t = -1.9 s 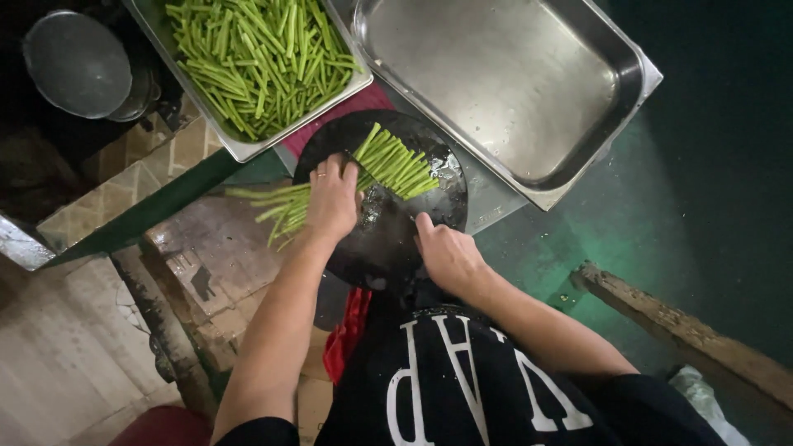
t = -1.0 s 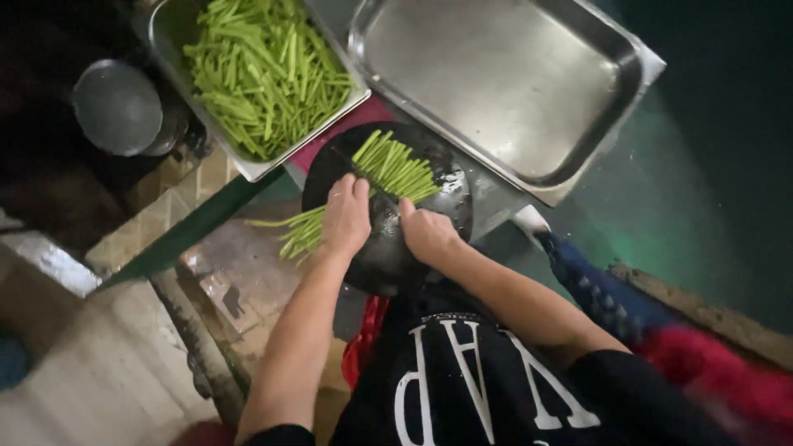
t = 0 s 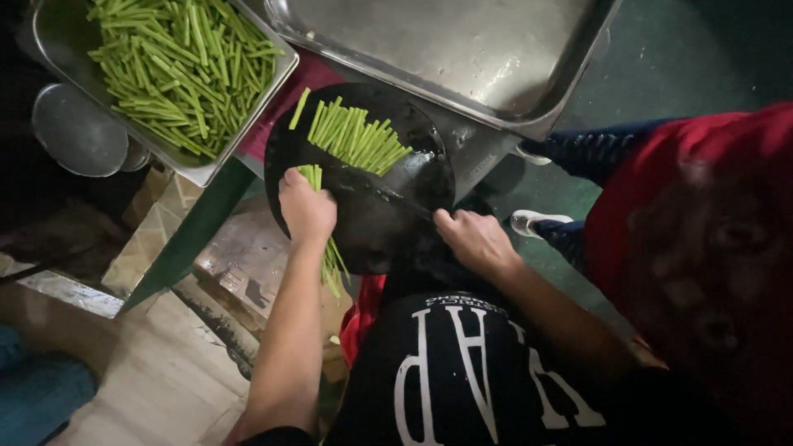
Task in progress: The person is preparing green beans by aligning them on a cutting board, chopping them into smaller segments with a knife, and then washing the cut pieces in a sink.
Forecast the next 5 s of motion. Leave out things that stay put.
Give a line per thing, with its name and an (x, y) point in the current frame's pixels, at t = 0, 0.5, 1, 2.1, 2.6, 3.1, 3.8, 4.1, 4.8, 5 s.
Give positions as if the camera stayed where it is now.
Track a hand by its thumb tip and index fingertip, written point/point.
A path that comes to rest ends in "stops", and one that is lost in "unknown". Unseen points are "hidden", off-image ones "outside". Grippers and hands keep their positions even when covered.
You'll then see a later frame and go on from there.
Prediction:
cleaver knife: (387, 196) (425, 206) (422, 195) (354, 166) (186, 26) (429, 159) (286, 134) (278, 52) (428, 148) (410, 160)
bunch of long green beans: (320, 225) (306, 192) (322, 195) (296, 211) (186, 160) (312, 225) (252, 187) (245, 192) (327, 193) (329, 196)
pile of cut green bean segments: (357, 136) (357, 136) (362, 143) (303, 116) (166, 61) hidden hidden hidden hidden hidden
left hand: (321, 199)/(300, 178) (302, 143)/(289, 137) (359, 151)/(325, 118) (322, 149)/(291, 133) (170, 92)/(128, 74) (324, 176)/(313, 169) (252, 128)/(228, 123) (257, 162)/(248, 141) (386, 210)/(337, 139) (379, 218)/(343, 164)
right hand: (442, 232)/(444, 224) (453, 268)/(465, 256) (436, 236)/(440, 223) (366, 192)/(375, 185) (242, 81)/(233, 46) (463, 205)/(472, 206) (345, 186)/(362, 178) (353, 128)/(369, 113) (465, 203)/(473, 192) (447, 206)/(453, 194)

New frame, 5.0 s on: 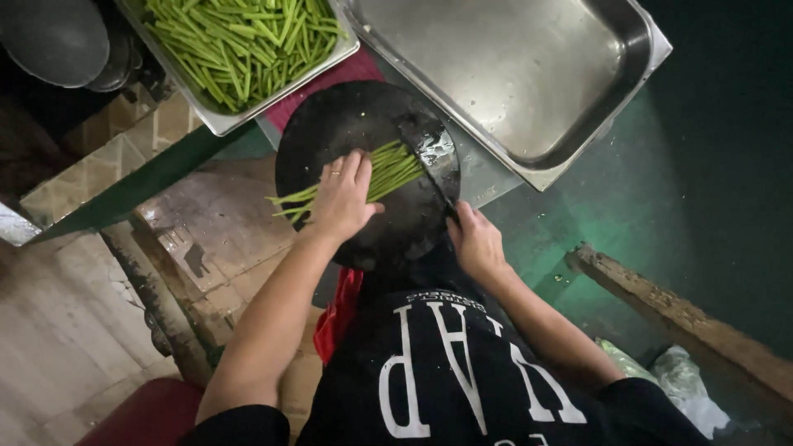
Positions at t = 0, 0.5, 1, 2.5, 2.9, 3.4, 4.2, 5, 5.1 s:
cleaver knife: (428, 171) (433, 187) (390, 189) (455, 205) (454, 196) (452, 211) (418, 219) (305, 61) (258, 11)
bunch of long green beans: (351, 181) (354, 185) (352, 185) (324, 154) stops
handful of cut green bean segments: hidden hidden hidden (405, 169) (405, 169) (405, 169) (401, 174) (256, 19) outside
left hand: (384, 216)/(368, 156) (384, 217)/(364, 169) (391, 198)/(367, 179) (407, 194)/(398, 188) (373, 183)/(369, 182) (366, 185)/(371, 170) (416, 203)/(395, 157) (286, 46)/outside (242, 18)/outside
right hand: (449, 222)/(457, 213) (437, 235)/(446, 226) (419, 236)/(426, 232) (474, 257)/(486, 252) (468, 253)/(484, 251) (461, 264)/(469, 261) (418, 252)/(424, 248) (341, 133)/(346, 117) (321, 100)/(329, 88)

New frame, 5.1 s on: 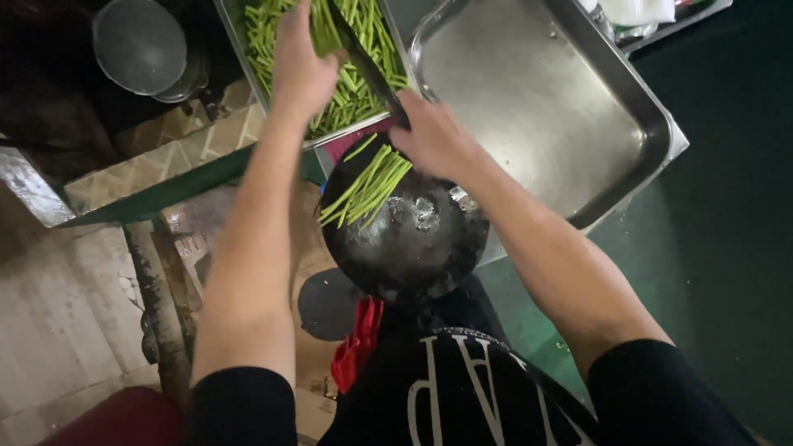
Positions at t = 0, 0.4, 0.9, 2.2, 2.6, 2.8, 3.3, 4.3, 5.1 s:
cleaver knife: (363, 59) (432, 121) (465, 195) (411, 212) (418, 212) (474, 219) (447, 233) (420, 92) (403, 245)
bunch of long green beans: (368, 186) (368, 186) (394, 203) (392, 201) (375, 218) (380, 220) stops
left hand: (340, 61)/outside (365, 147)/(358, 119) (418, 211)/(414, 183) (411, 222)/(393, 206) (417, 226)/(403, 212) (412, 192)/(400, 178) (432, 195)/(424, 164) (333, 74)/(322, 37) (379, 246)/(371, 226)
right hand: (397, 136)/(405, 128) (465, 193)/(474, 178) (481, 254)/(490, 243) (437, 247)/(436, 245) (435, 240)/(442, 231) (477, 282)/(493, 279) (458, 279)/(460, 271) (445, 160)/(451, 143) (432, 293)/(440, 284)

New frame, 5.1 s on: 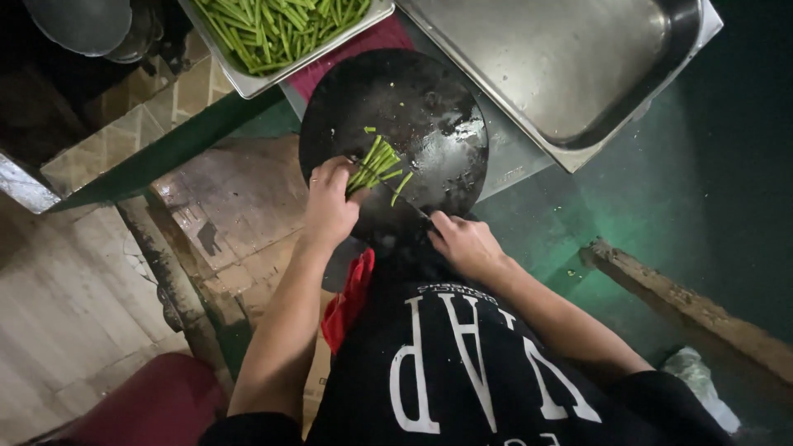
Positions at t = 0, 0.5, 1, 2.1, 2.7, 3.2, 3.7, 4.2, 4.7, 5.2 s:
cleaver knife: (394, 190) (381, 194) (347, 151) (334, 188) (444, 188) (451, 194) (454, 194) (467, 184) (468, 178) (471, 178)
bunch of long green beans: (369, 168) (372, 158) (367, 150) (372, 145) stops
left hand: (368, 193)/(356, 171) (361, 180)/(345, 180) (348, 181)/(346, 173) (361, 206)/(355, 218) (339, 155)/(340, 149) (328, 172)/(335, 153) (338, 186)/(336, 182) (328, 169)/(321, 166) (355, 122)/(357, 106) (350, 140)/(346, 133)
right hand: (431, 237)/(439, 226) (418, 229)/(424, 221) (392, 198)/(393, 177) (400, 216)/(396, 209) (480, 240)/(493, 235) (485, 248)/(497, 242) (486, 245)/(498, 239) (493, 235)/(509, 231) stops

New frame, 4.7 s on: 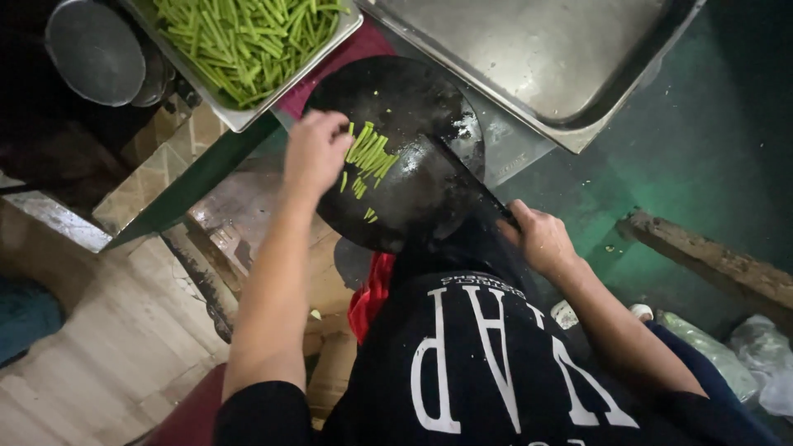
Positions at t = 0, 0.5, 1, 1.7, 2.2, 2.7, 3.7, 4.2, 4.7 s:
cleaver knife: (467, 173) (469, 174) (472, 177) (469, 187) (469, 191) (471, 188) stops
bunch of long green beans: (369, 154) (369, 154) (385, 153) (379, 146) (371, 143) (278, 93) hidden hidden hidden
left hand: (343, 137)/(342, 122) (341, 155)/(337, 149) (398, 172)/(380, 150) (386, 155)/(375, 142) (369, 155)/(366, 144) (291, 95)/(284, 78) (369, 152)/(369, 147) (340, 146)/(343, 138) (362, 138)/(353, 139)
right hand: (501, 227)/(512, 217) (505, 225)/(517, 216) (503, 229)/(517, 222) (493, 243)/(510, 242) (496, 246)/(509, 245) (497, 245)/(516, 245) (499, 242)/(516, 241) stops

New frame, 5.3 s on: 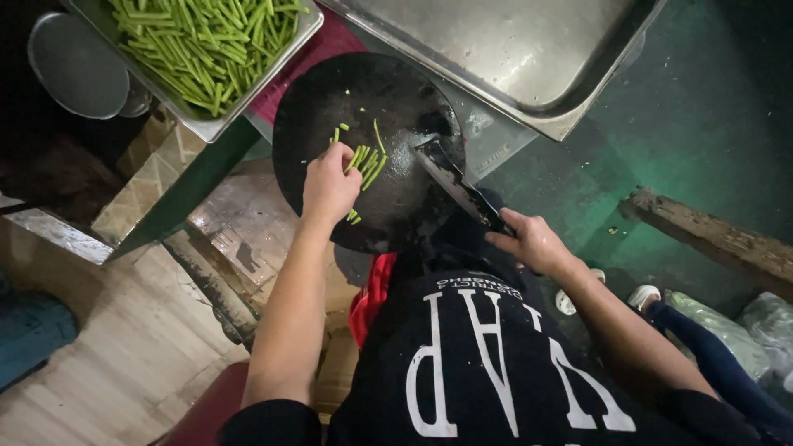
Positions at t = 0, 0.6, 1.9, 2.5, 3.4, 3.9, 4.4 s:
cleaver knife: (455, 182) (454, 183) (437, 151) (429, 158) (441, 148) (451, 146) (468, 175)
few thin green bean pieces: (367, 165) (400, 177) (403, 181) (403, 181) (403, 181) (403, 181) (401, 172)
left hand: (354, 173)/(353, 163) (396, 193)/(393, 192) (334, 155)/(329, 157) (381, 136)/(374, 137) (357, 153)/(350, 127) (381, 182)/(372, 161) (419, 196)/(390, 137)
right hand: (491, 239)/(503, 234) (484, 243)/(503, 236) (480, 204)/(496, 196) (474, 204)/(488, 196) (482, 196)/(495, 186) (485, 174)/(491, 170) (487, 231)/(499, 234)

